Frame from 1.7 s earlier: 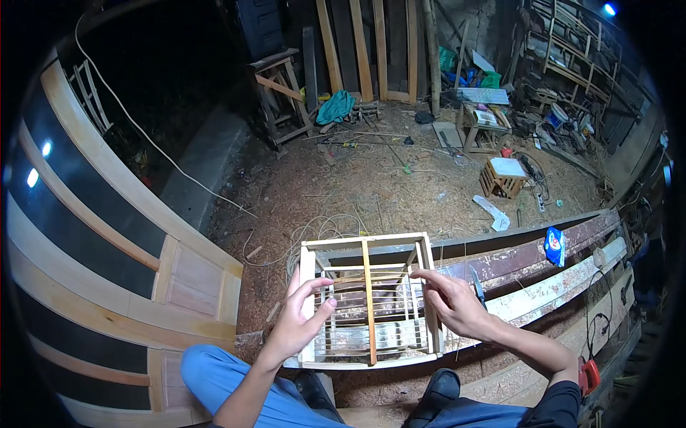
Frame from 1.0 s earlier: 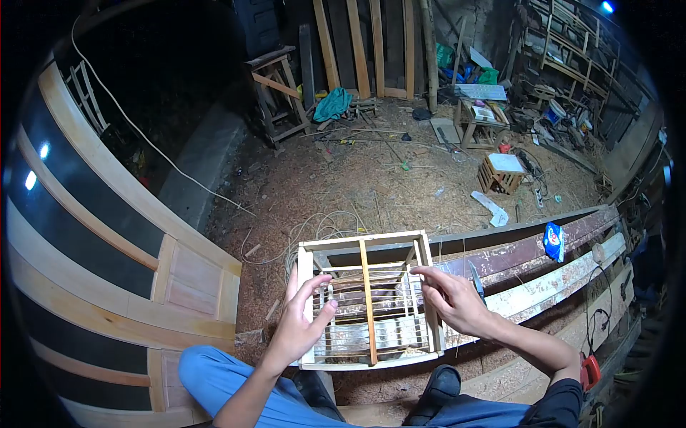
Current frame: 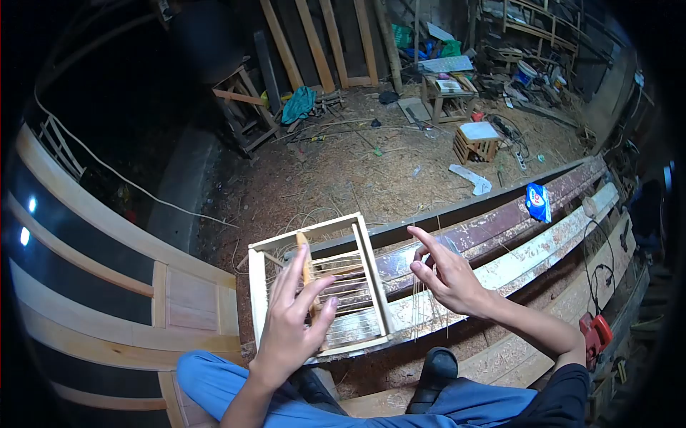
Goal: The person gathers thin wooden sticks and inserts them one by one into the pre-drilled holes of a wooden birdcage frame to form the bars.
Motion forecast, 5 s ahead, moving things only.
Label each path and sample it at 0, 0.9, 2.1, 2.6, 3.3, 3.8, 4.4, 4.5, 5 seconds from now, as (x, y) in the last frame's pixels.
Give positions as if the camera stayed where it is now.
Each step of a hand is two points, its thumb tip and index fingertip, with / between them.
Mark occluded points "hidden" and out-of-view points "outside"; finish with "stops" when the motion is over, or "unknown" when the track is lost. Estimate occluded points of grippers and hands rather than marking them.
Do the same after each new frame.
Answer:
thin wooden stick: hidden hidden (438, 275) (444, 251) (464, 271) (352, 263) (351, 265) stops
left hand: (330, 301)/(329, 278) (456, 293)/(451, 285) (430, 282)/(428, 278) (445, 273)/(445, 273) (454, 281)/(452, 271) (303, 276)/(290, 255) (328, 306)/(306, 270) (329, 309)/(305, 274) (328, 314)/(306, 278)
right hand: (412, 264)/(413, 224) (473, 271)/(470, 267) (445, 263)/(445, 264) (445, 253)/(444, 252) (461, 273)/(469, 259) (376, 264)/(377, 253) (374, 270)/(369, 258) (372, 269)/(372, 258) (372, 275)/(367, 262)

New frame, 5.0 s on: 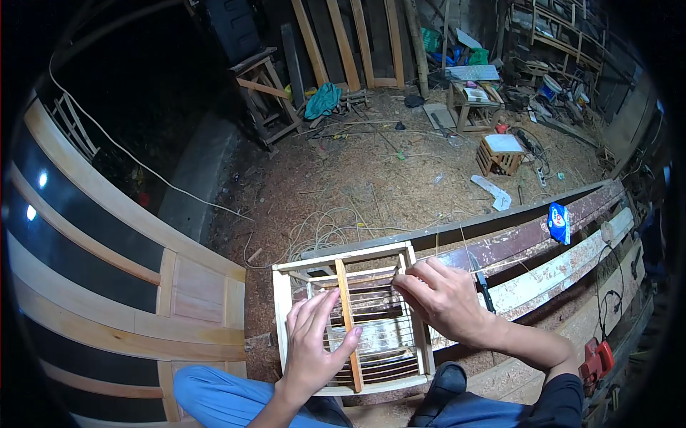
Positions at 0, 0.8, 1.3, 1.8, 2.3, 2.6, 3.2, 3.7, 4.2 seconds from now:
thin wooden stick: (388, 285) (384, 284) (380, 287) (360, 294) (346, 296) stops
left hand: (354, 330)/(335, 290) (357, 330)/(335, 289) (357, 333)/(337, 292) (359, 338)/(341, 299) (305, 310)/(304, 291) (313, 306)/(312, 297) (300, 306)/(300, 303) (300, 309)/(298, 308) (300, 312)/(294, 313)
right hand: (406, 293)/(403, 279) (405, 293)/(401, 278) (398, 296)/(394, 283) (376, 298)/(371, 289) (373, 305)/(356, 290) (374, 305)/(358, 290) (376, 304)/(363, 293) (368, 307)/(358, 293) (368, 303)/(359, 292)

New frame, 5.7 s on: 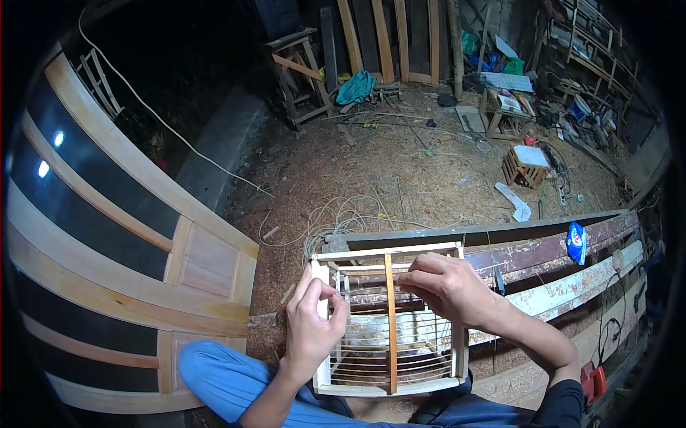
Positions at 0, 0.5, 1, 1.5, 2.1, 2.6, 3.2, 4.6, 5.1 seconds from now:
left hand: (338, 294)/(330, 295) (343, 292)/(339, 294) (344, 294)/(340, 294) (342, 296)/(339, 295) (344, 295)/(344, 291) (346, 293)/(343, 288) (346, 293)/(344, 289) (350, 290)/(345, 289) (352, 296)/(343, 268)
right hand: (411, 292)/(404, 280) (417, 288)/(418, 278) (415, 290)/(411, 278) (415, 292)/(410, 280) (426, 291)/(414, 278) (419, 290)/(414, 279) (417, 291)/(407, 278) (411, 290)/(408, 280) (436, 294)/(428, 279)

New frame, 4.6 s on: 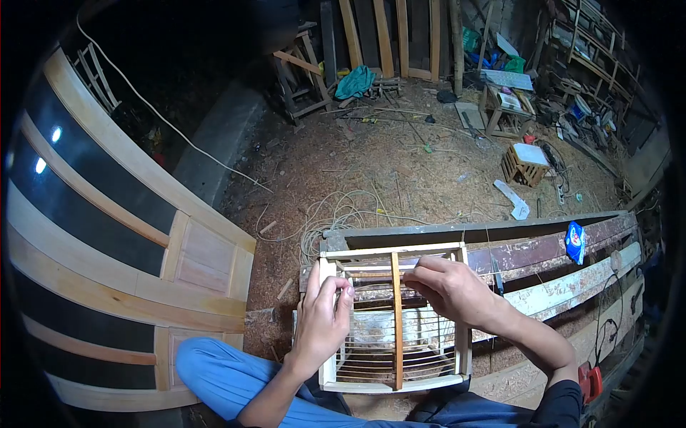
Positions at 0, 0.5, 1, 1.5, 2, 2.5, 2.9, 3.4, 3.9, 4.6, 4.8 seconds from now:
thin wooden stick: (392, 281) (395, 282) (410, 276) (439, 273) (463, 277) (460, 275) (460, 273) (465, 274) (466, 272) (464, 279) (463, 278)
left hand: (348, 288)/(344, 287) (351, 294)/(341, 265) (366, 290)/(362, 272) (425, 283)/(430, 263) (446, 289)/(461, 274) (439, 291)/(458, 275) (445, 286)/(454, 272) (444, 288)/(454, 273) (447, 289)/(458, 274) (449, 283)/(461, 270) (450, 282)/(462, 271)
right hand: (411, 288)/(408, 278) (436, 292)/(428, 277) (476, 280)/(472, 266) (482, 282)/(474, 273) (479, 288)/(474, 276) (479, 287)/(476, 276) (475, 287)/(470, 276) (484, 283)/(481, 276) (488, 269)/(486, 259) (473, 294)/(480, 296) (461, 305)/(472, 302)

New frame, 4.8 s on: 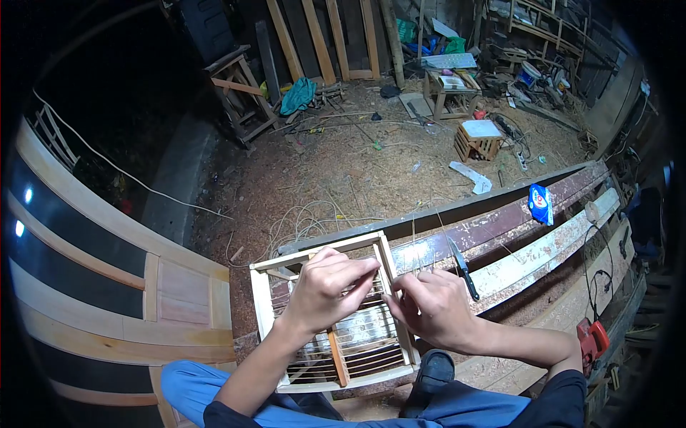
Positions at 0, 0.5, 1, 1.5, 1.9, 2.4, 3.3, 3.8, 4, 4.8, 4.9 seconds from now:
right hand: (390, 297)/(400, 292) (411, 279)/(412, 272) (420, 262)/(414, 253) (406, 254)/(400, 250) (405, 253)/(401, 247) (416, 275)/(419, 265) (394, 303)/(395, 295) (399, 267)/(403, 263) (402, 284)/(401, 278) (404, 276)/(395, 269) (406, 280)/(397, 270)

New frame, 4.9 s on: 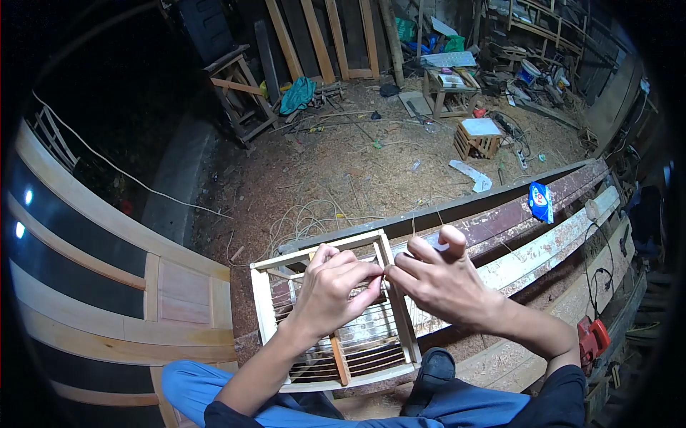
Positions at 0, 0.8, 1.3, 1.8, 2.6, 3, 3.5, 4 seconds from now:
thin wooden stick: (384, 273) (383, 270) (382, 274) (384, 270) (376, 269) (368, 268) stops
left hand: (378, 282)/(378, 271) (377, 277)/(375, 268) (375, 279)/(377, 267) (377, 279)/(380, 266) (368, 273)/(371, 261) (356, 274)/(365, 261) (356, 275)/(362, 262) (355, 267)/(359, 257)
right hand: (405, 277)/(396, 268) (391, 273)/(388, 266) (384, 281)/(388, 278) (393, 280)/(391, 270) (392, 292)/(378, 269) (395, 298)/(367, 269) (391, 307)/(364, 291) (380, 327)/(362, 317)

